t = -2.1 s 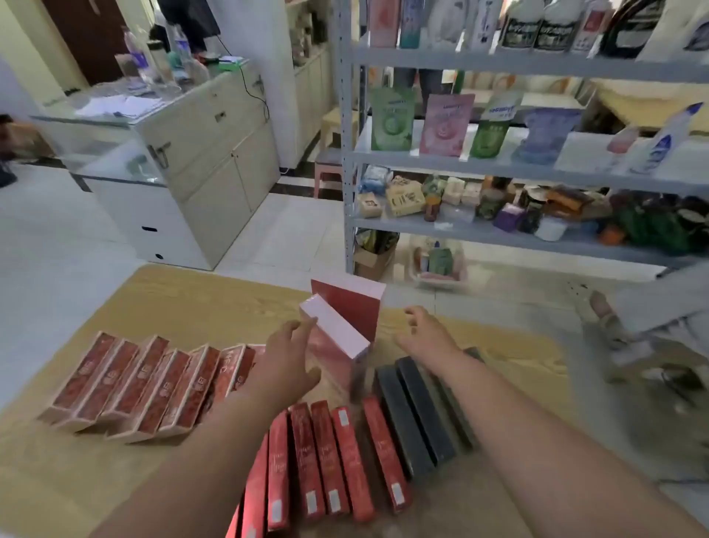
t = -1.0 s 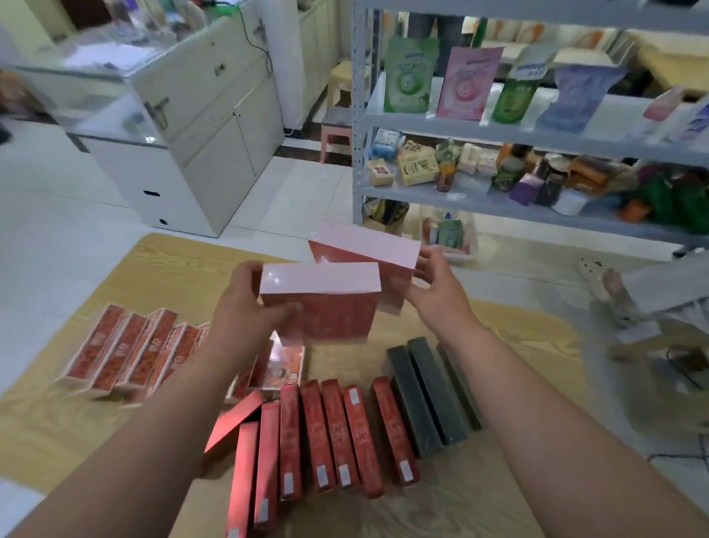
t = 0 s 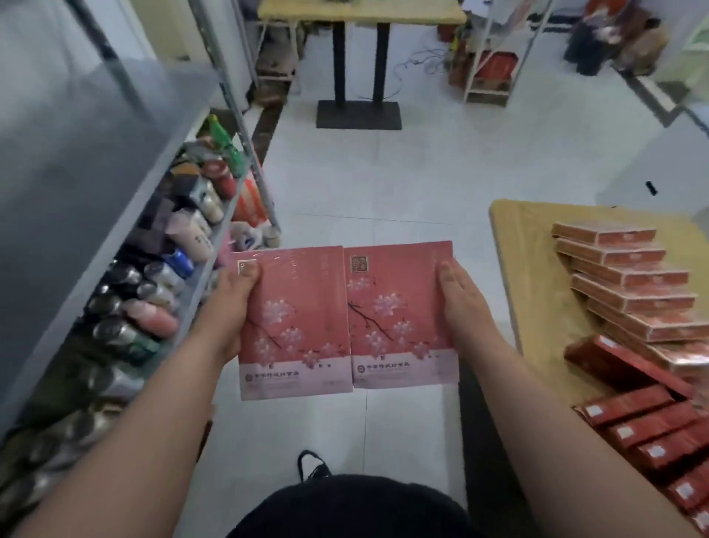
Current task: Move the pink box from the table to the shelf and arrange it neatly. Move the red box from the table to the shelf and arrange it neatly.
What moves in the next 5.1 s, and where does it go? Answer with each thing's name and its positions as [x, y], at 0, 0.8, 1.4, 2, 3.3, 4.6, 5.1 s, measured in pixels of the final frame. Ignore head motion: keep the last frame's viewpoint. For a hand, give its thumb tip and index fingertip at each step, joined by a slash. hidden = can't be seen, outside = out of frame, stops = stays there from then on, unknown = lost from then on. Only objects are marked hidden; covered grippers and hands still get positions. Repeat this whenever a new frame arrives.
pink blossom box: [290, 322] outside hidden hidden hidden hidden hidden
pink blossom box: [401, 314] [81, 351] hidden hidden hidden hidden hidden
left hand: [256, 258]/[263, 254] outside unknown
right hand: [448, 260]/[438, 251] [4, 314]/[21, 284] unknown

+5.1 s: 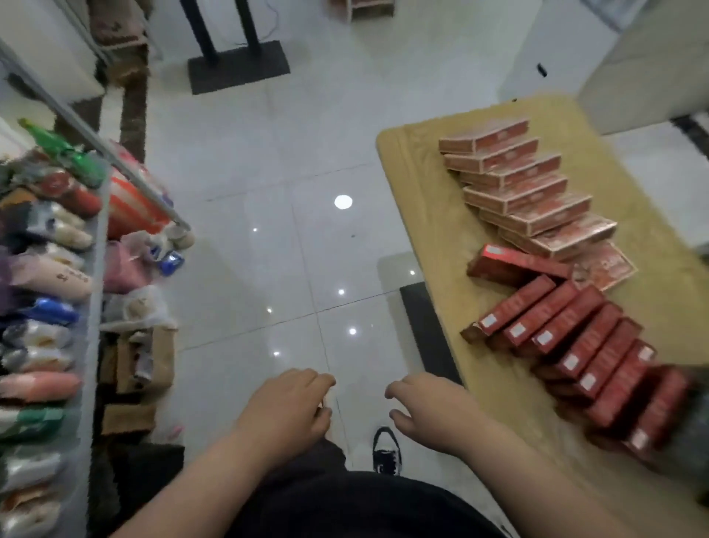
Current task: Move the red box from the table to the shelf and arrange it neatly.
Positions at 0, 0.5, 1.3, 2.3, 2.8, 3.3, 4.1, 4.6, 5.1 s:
red deer box: [623, 383] [623, 383] [656, 400] [661, 517] [559, 461] [225, 355] outside hidden hidden
red deer box: [658, 408] [658, 408] [676, 419] outside [631, 494] [330, 332] outside hidden hidden
left hand: [328, 409]/[332, 383] [450, 357]/[467, 342] [603, 405]/[654, 395] [632, 499]/[642, 477] [523, 435]/[550, 423] [204, 373]/[202, 336] outside unknown
right hand: [389, 403]/[385, 386] [484, 420]/[484, 417] [617, 448]/[634, 445] outside [648, 510]/[652, 501] [361, 314]/[366, 279] outside unknown

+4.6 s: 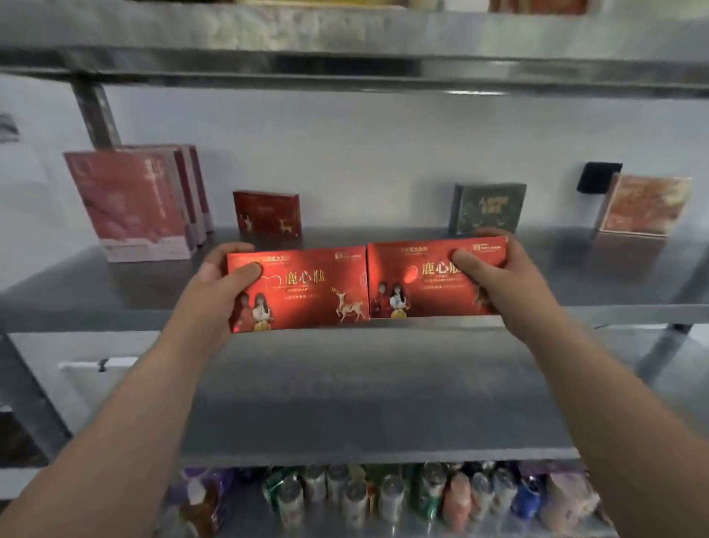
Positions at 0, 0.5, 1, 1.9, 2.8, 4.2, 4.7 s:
red deer box: [299, 288] [268, 238] [271, 225] [254, 221] hidden hidden hidden
red deer box: [438, 277] [357, 233] [337, 218] [334, 212] hidden hidden hidden
left hand: [257, 270]/[255, 251] [241, 229]/[238, 211] [259, 235]/[262, 199] [301, 273]/[304, 266] outside unknown
right hand: [453, 252]/[473, 234] [369, 231]/[386, 213] [357, 224]/[354, 203] [358, 264]/[361, 257] outside unknown

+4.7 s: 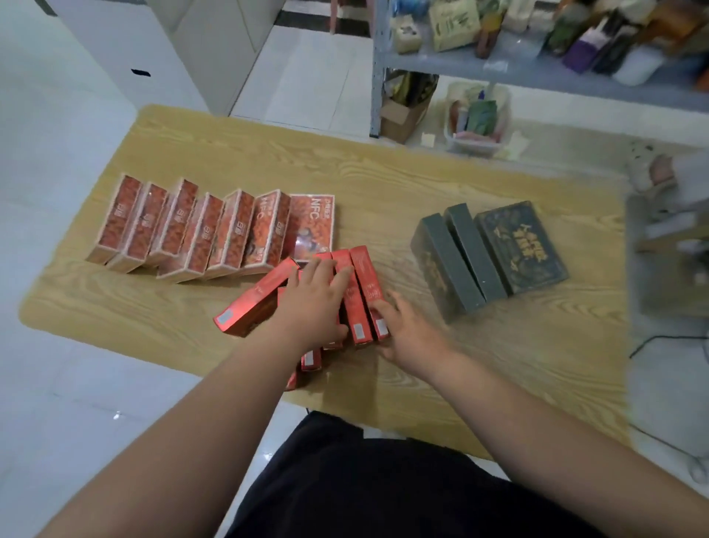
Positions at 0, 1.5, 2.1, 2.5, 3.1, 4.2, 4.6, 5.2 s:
red deer box: [351, 297] [447, 395] outside outside outside hidden hidden hidden
red deer box: [371, 292] [522, 378] [302, 500] outside outside hidden hidden hidden
left hand: [344, 329]/[345, 263] [418, 392]/[419, 365] outside outside outside unknown
right hand: [378, 350]/[371, 299] [536, 395]/[536, 366] [319, 443]/[303, 436] outside outside unknown

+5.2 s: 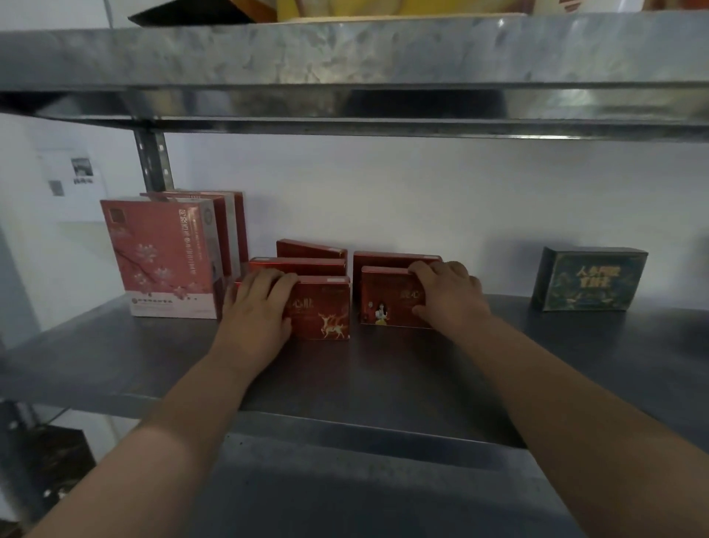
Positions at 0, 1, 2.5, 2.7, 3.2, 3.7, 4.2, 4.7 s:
red deer box: [305, 307] [289, 305] stops
left hand: [285, 323]/[293, 278] [328, 363]/[332, 340] unknown
right hand: [413, 307]/[413, 264] [418, 358]/[421, 329] unknown

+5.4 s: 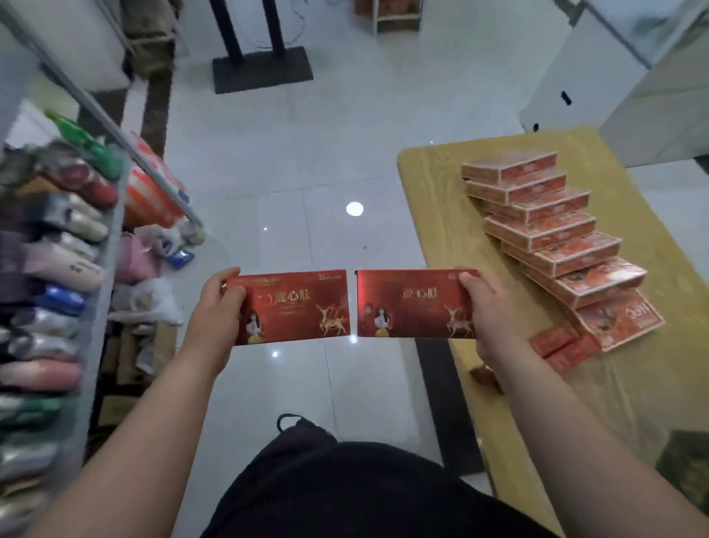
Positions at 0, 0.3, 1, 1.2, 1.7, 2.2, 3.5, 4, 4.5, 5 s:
red deer box: [288, 306] [161, 297] outside outside hidden hidden hidden hidden hidden hidden
red deer box: [418, 304] [278, 255] outside outside hidden hidden hidden hidden hidden hidden
left hand: [238, 288]/[241, 267] [91, 290]/[89, 278] outside outside unknown
right hand: [462, 272]/[449, 275] [303, 214]/[294, 222] outside outside unknown

